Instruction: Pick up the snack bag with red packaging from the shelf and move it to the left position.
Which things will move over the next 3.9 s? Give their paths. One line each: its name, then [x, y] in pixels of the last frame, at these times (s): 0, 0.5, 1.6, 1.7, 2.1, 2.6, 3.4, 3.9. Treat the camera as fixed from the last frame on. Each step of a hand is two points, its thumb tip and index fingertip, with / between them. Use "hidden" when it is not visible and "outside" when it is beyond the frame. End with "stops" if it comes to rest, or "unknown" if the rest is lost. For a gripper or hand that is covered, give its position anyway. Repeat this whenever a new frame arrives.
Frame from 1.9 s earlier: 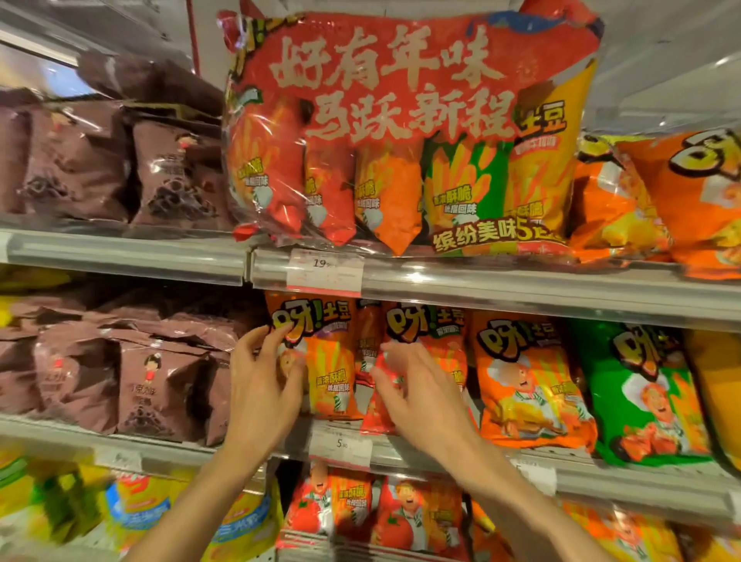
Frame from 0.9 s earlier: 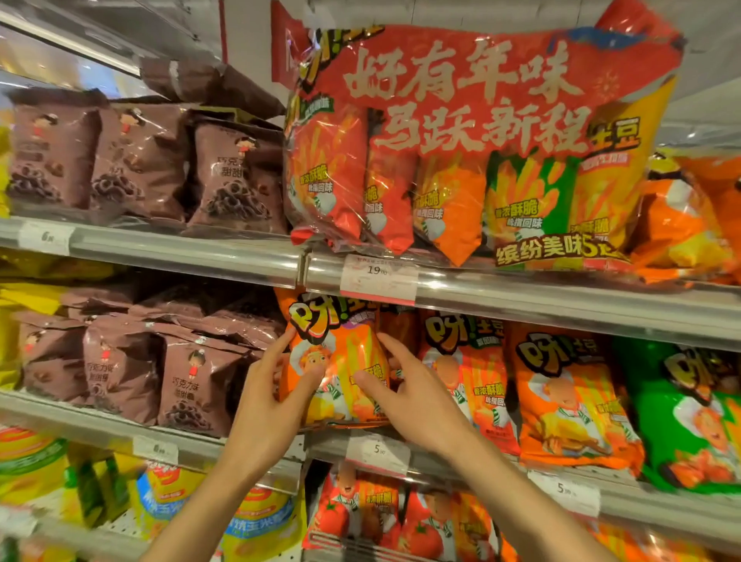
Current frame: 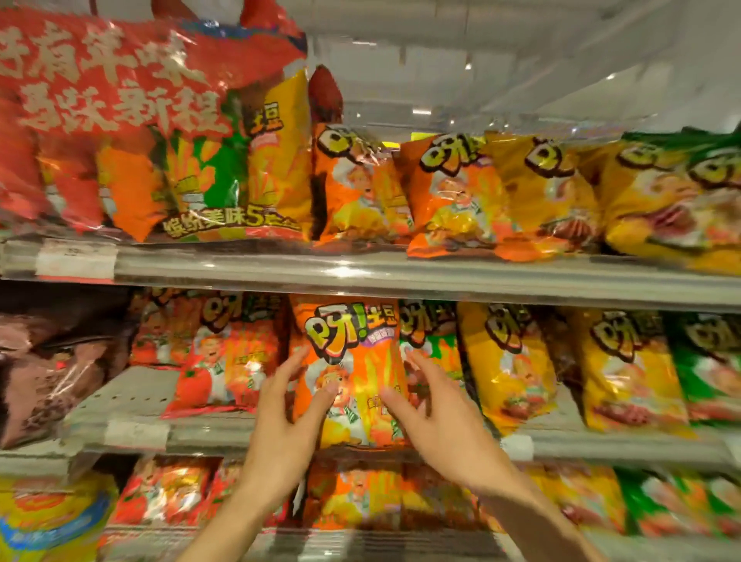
orange potato snack bag: [351, 371] [309, 366] [325, 383] [347, 382] [413, 363] [431, 365] [449, 357] outside
green potato snack bag: [432, 345] [416, 358] [460, 375] [473, 377] [498, 384] [526, 418] [580, 407] [537, 400]
left hand: [333, 384]/[312, 345] [294, 373]/[271, 337] [307, 398]/[285, 354] [334, 392]/[309, 351] [403, 362]/[375, 331] [422, 358]/[397, 333] [429, 358]/[406, 339] [468, 389]/[470, 369]
right hand: [383, 388]/[402, 340] [385, 364]/[436, 331] [434, 376]/[479, 323] [458, 379]/[499, 327] [496, 397]/[526, 338] [543, 442]/[551, 360] [601, 432]/[628, 366] [551, 421]/[572, 354]

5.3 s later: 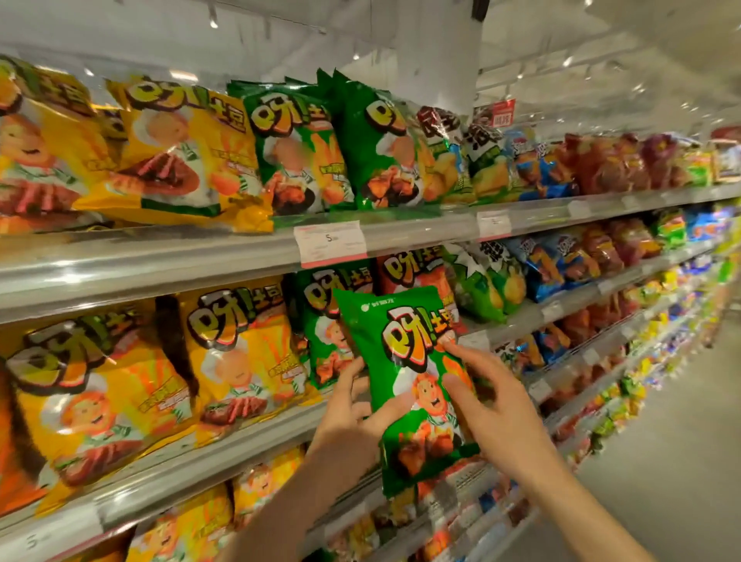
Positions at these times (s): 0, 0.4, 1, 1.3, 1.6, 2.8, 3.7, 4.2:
green potato snack bag: [411, 385] [454, 317] [481, 314] [467, 312] [451, 313] [451, 292] [507, 258] [507, 258]
red tomato snack bag: [419, 276] [419, 276] [419, 276] [419, 276] [413, 300] [507, 301] [497, 312] [458, 337]
left hand: [420, 396]/[380, 354] [453, 329]/[419, 305] [463, 322]/[400, 306] [445, 324]/[424, 297] [444, 312]/[386, 297] [434, 291]/[411, 280] [530, 305]/[493, 272] [497, 339]/[449, 294]
right hand: [445, 374]/[438, 342] [477, 312]/[470, 289] [487, 317]/[475, 293] [465, 294]/[461, 278] [441, 292]/[442, 278] [551, 286]/[538, 271] [545, 301]/[524, 293] [515, 328]/[493, 315]

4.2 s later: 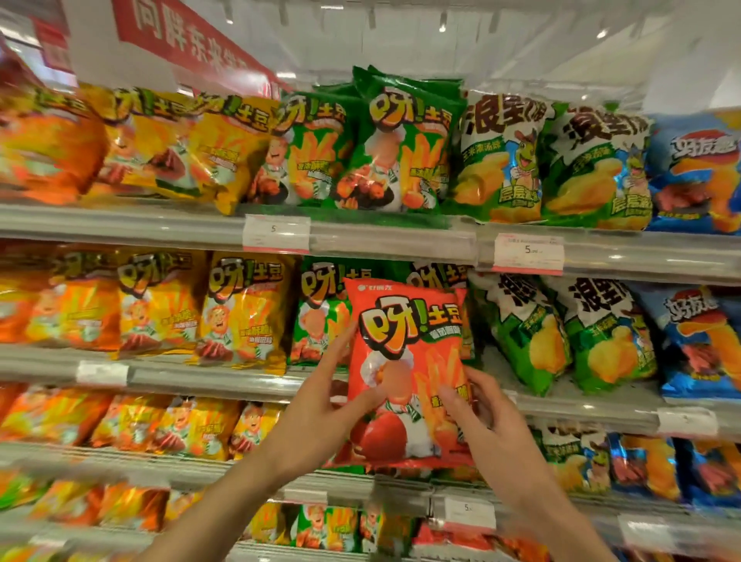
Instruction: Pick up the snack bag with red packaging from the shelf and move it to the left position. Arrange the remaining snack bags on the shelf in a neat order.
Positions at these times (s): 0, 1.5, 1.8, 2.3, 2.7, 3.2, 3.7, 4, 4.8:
red tomato snack bag: [408, 373] outside outside outside outside outside outside outside outside
left hand: [386, 385]/[356, 313] outside outside outside outside outside outside outside outside
right hand: [445, 388]/[448, 363] outside outside outside outside outside outside outside outside

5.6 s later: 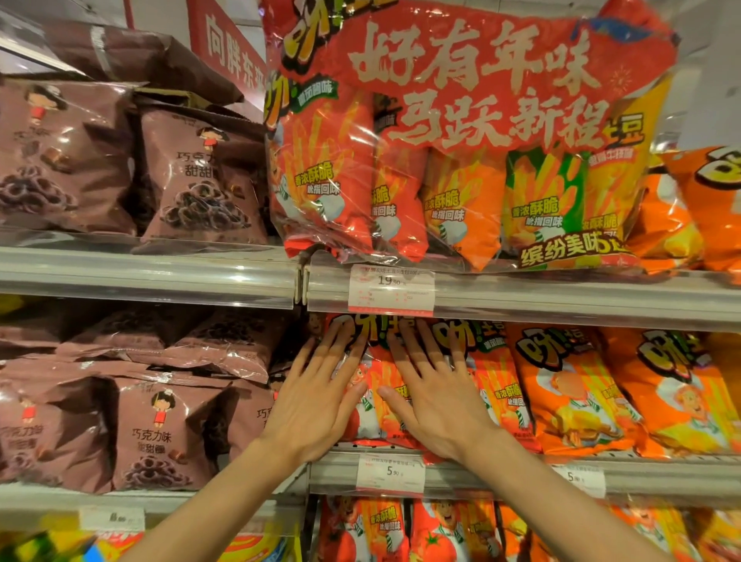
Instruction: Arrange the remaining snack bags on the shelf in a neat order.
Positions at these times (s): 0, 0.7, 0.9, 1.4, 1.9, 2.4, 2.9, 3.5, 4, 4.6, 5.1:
second red tomato snack bag: [486, 385] [481, 388] [483, 388] [476, 383] [467, 387] [461, 386] stops
second orange potato snack bag: [575, 388] [575, 388] [575, 388] [575, 388] [575, 388] [575, 388] [574, 393] [576, 392] [589, 393] [592, 392] [580, 393]
left hand: [362, 379]/[360, 334] [465, 397]/[453, 362] [486, 434]/[465, 375] [461, 400]/[443, 355] [399, 361]/[390, 321] [399, 364]/[393, 326] [555, 394]/[545, 368] [585, 401]/[559, 360] [609, 411]/[569, 347] [609, 390]/[570, 323] [510, 381]/[483, 353]
right hand: [381, 386]/[393, 338] [496, 396]/[501, 337] [500, 410]/[493, 342] [485, 392]/[496, 338] [443, 371]/[459, 357] [431, 362]/[442, 341] [588, 362]/[601, 352] [609, 407]/[604, 343] [610, 388]/[614, 347] [613, 387]/[613, 330] [567, 389]/[561, 358]

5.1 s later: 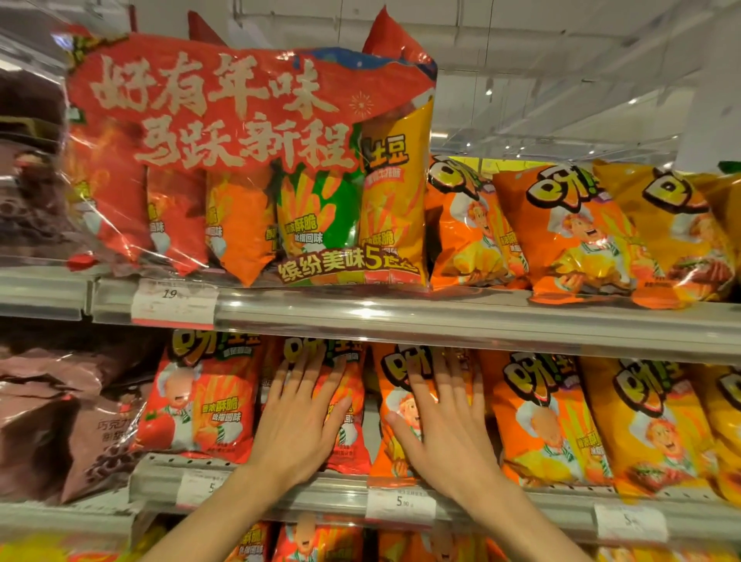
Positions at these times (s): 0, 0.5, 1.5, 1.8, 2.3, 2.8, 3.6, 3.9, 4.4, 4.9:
orange potato snack bag: [548, 417] [548, 417] [532, 418] stops
yellow potato snack bag: [651, 426] [651, 426] [651, 426] [651, 426] [651, 426] [651, 426] [633, 426] [639, 423] [656, 428] [646, 424]
left hand: [345, 398]/[338, 370] [341, 400]/[333, 365] [549, 423]/[530, 361] [557, 419]/[526, 363] [455, 407]/[435, 373] [458, 406]/[435, 376] [676, 422]/[654, 375] [679, 416]/[660, 369] [692, 422]/[631, 355] [572, 409]/[544, 382]
right hand: [392, 407]/[413, 376] [385, 399]/[405, 379] [579, 430]/[576, 355] [562, 422]/[571, 353] [495, 417]/[503, 382] [512, 405]/[516, 367] [696, 435]/[693, 359] [702, 433]/[682, 367] [694, 438]/[682, 354] [639, 411]/[626, 400]

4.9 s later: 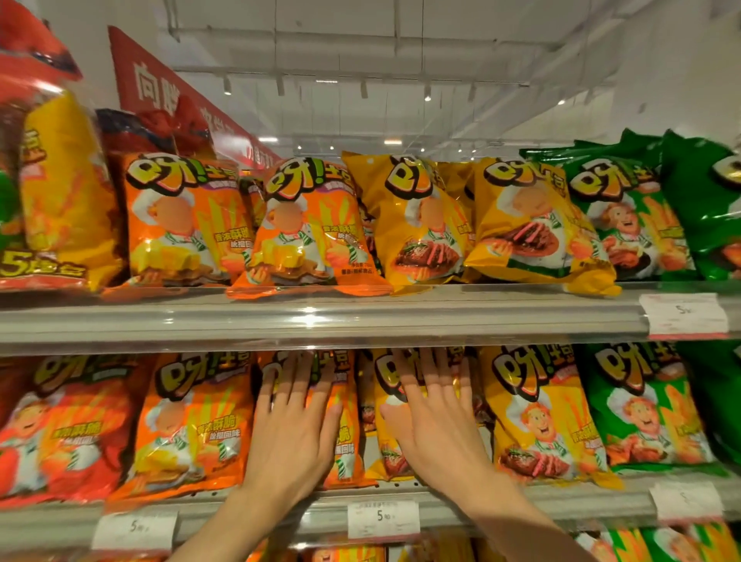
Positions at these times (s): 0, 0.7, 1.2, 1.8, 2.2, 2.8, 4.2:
left hand: [335, 406]/[327, 380] [423, 407]/[414, 374] [552, 406]/[517, 374] [503, 404]/[489, 360] [453, 407]/[439, 366] [540, 411]/[522, 376] [605, 405]/[582, 373]
right hand: [388, 401]/[407, 390] [479, 377]/[494, 353] [558, 414]/[568, 348] [556, 398]/[562, 354] [500, 404]/[511, 381] [638, 387]/[646, 354] [667, 401]/[652, 367]

